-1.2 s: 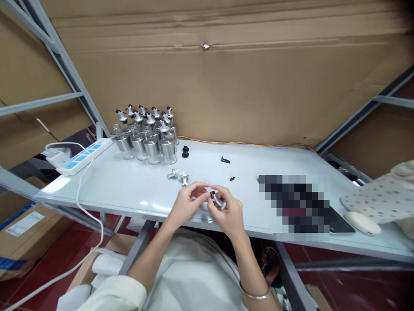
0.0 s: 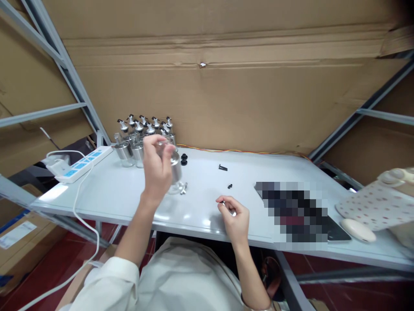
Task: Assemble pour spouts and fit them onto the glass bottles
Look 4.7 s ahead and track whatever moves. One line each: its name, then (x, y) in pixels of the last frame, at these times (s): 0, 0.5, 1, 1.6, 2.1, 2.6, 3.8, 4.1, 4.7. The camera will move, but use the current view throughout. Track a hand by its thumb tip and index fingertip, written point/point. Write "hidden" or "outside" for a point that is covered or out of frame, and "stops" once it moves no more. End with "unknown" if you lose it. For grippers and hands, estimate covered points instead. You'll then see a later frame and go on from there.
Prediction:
assembled silver and black pour spout: (228, 208) (230, 204) (232, 166) (220, 160) (217, 166) (218, 167) (217, 172) stops
glass bottle with steel sleeve: (171, 169) (211, 191) (211, 193) (211, 194) (211, 196) (212, 197) (210, 200) stops
left hand: (170, 146)/(166, 142) (214, 179)/(214, 174) (220, 178)/(216, 175) (221, 177)/(210, 166) (221, 179)/(219, 163) (219, 181)/(221, 170) (220, 186)/(216, 166) (217, 183)/(214, 167) (216, 182)/(213, 170)
right hand: (221, 203)/(217, 204) (223, 200)/(220, 201) (241, 163)/(245, 158) (227, 151)/(226, 150) (224, 156)/(220, 156) (224, 161)/(221, 160) (210, 186)/(215, 177) (212, 182)/(216, 178) (212, 182)/(213, 180)

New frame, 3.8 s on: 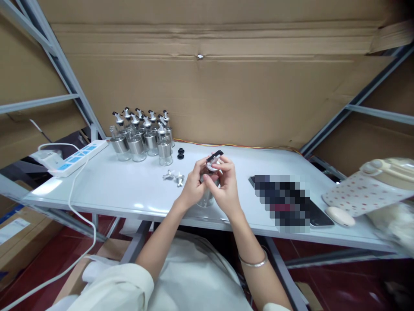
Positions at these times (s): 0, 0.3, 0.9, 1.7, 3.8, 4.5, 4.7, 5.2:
assembled silver and black pour spout: (213, 162) (213, 163) (214, 164) (213, 162) (147, 127) (145, 130) stops
glass bottle with steel sleeve: (206, 190) (205, 191) (206, 192) (207, 189) (151, 148) stops
silver spout body: (179, 180) (179, 180) (179, 180) (179, 180) (179, 180) (179, 180) (180, 179) (199, 186)
left hand: (216, 176)/(212, 158) (213, 174)/(210, 159) (212, 173)/(209, 162) (206, 162)/(211, 160) (153, 135)/(143, 129) (173, 163)/(176, 158) (181, 177)/(181, 178) (199, 187)/(200, 187)
right hand: (206, 177)/(212, 168) (208, 173)/(212, 169) (208, 173)/(210, 171) (217, 165)/(209, 165) unknown

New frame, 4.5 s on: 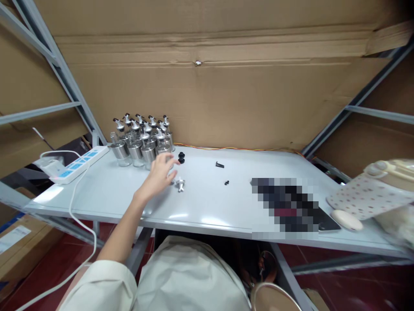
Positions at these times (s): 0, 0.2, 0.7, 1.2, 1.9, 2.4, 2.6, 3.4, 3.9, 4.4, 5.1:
silver spout body: (180, 185) (181, 185) (199, 192) (206, 197) (207, 193) (206, 189) (207, 192) (203, 189) (201, 194) (203, 193) (205, 196)
small black spout tip: (226, 183) (226, 183) (226, 183) (226, 183) (226, 183) (226, 183) (225, 185) (214, 189) (212, 189) (209, 187) (209, 186)
left hand: (173, 168)/(176, 163) (182, 182)/(182, 183) (199, 193)/(201, 192) (205, 193)/(207, 193) (207, 201)/(208, 191) (209, 200)/(211, 192) (210, 200)/(211, 193) (205, 199)/(209, 190) (201, 204)/(206, 197) (203, 207)/(204, 195) (206, 207)/(207, 194)

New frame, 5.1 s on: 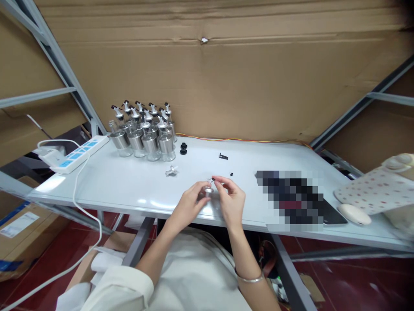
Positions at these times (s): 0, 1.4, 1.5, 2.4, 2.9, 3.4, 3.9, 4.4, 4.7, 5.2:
silver spout body: (208, 187) (205, 184) (206, 184) (219, 179) (219, 176) (219, 178) (227, 178) (218, 178) (214, 179) (210, 180)
small black spout tip: (213, 178) (211, 175) (213, 176) (228, 172) (228, 172) (227, 172) (234, 173) hidden hidden hidden
round black stopper: (184, 151) (184, 151) (184, 151) (184, 151) (189, 153) (194, 155) (206, 186) (207, 183) (207, 183) (204, 184)
left hand: (209, 199)/(210, 186) (204, 194)/(205, 181) (204, 195)/(207, 182) (190, 168)/(194, 158) (183, 148)/(188, 151) (193, 155)/(196, 154) (208, 192)/(204, 184) (209, 190)/(203, 184) (209, 190)/(203, 183) (206, 190)/(201, 185)
right hand: (216, 181)/(213, 179) (202, 188)/(211, 176) (203, 188)/(213, 178) (214, 183)/(227, 174) (214, 182)/(225, 173) (214, 182)/(225, 171) (222, 180)/(234, 170) (219, 181)/(224, 173) (214, 183)/(221, 174) (210, 186)/(215, 177)

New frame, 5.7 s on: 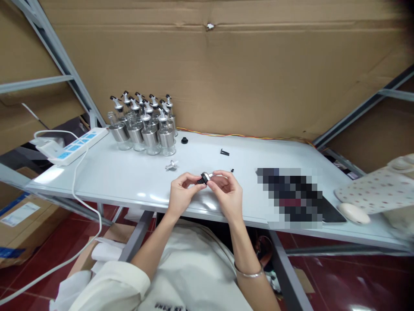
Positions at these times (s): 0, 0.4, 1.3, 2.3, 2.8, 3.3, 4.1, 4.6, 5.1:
right hand: (208, 181)/(214, 175) (207, 180)/(206, 175) (211, 180)/(208, 175) (207, 191)/(207, 185) (207, 192)/(206, 186) (206, 186)/(206, 183) (209, 179)/(203, 173) (207, 181)/(205, 174) (205, 171)/(202, 171)

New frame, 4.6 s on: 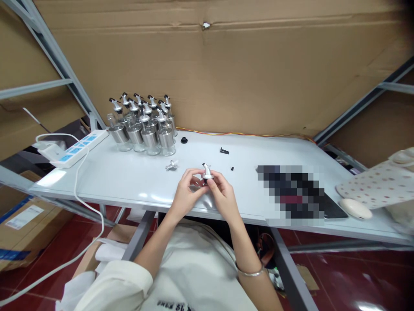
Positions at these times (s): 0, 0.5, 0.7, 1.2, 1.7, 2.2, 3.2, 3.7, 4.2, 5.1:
silver spout body: (207, 172) (200, 171) (202, 172) (205, 174) (205, 175) (206, 175) (207, 183) (210, 185) (206, 181) (203, 181)
small black spout tip: (203, 164) (196, 166) (197, 167) (201, 168) (201, 169) (200, 168) (211, 175) hidden hidden hidden
round black stopper: (206, 181) (202, 179) (203, 179) (206, 182) (206, 182) (207, 182) (202, 188) (205, 190) (201, 185) (202, 182)
black spout lever: (224, 151) (224, 151) (224, 151) (220, 151) (211, 164) (213, 167) (221, 176) (215, 178) (209, 176) (205, 176)
left hand: (209, 185)/(205, 175) (205, 183)/(198, 175) (205, 184)/(199, 176) (207, 187)/(208, 176) (207, 189)/(209, 177) (208, 188)/(208, 176) (211, 191)/(208, 179) (214, 194)/(216, 175) (211, 190)/(207, 171) (208, 188)/(203, 171)
right hand: (207, 180)/(204, 173) (205, 170)/(201, 170) (225, 149)/(217, 148) (227, 152)/(220, 151) (216, 163)/(212, 165) (212, 184)/(206, 186) (221, 177)/(221, 175) (216, 180)/(217, 178) (211, 185)/(209, 175) (205, 188)/(206, 183)

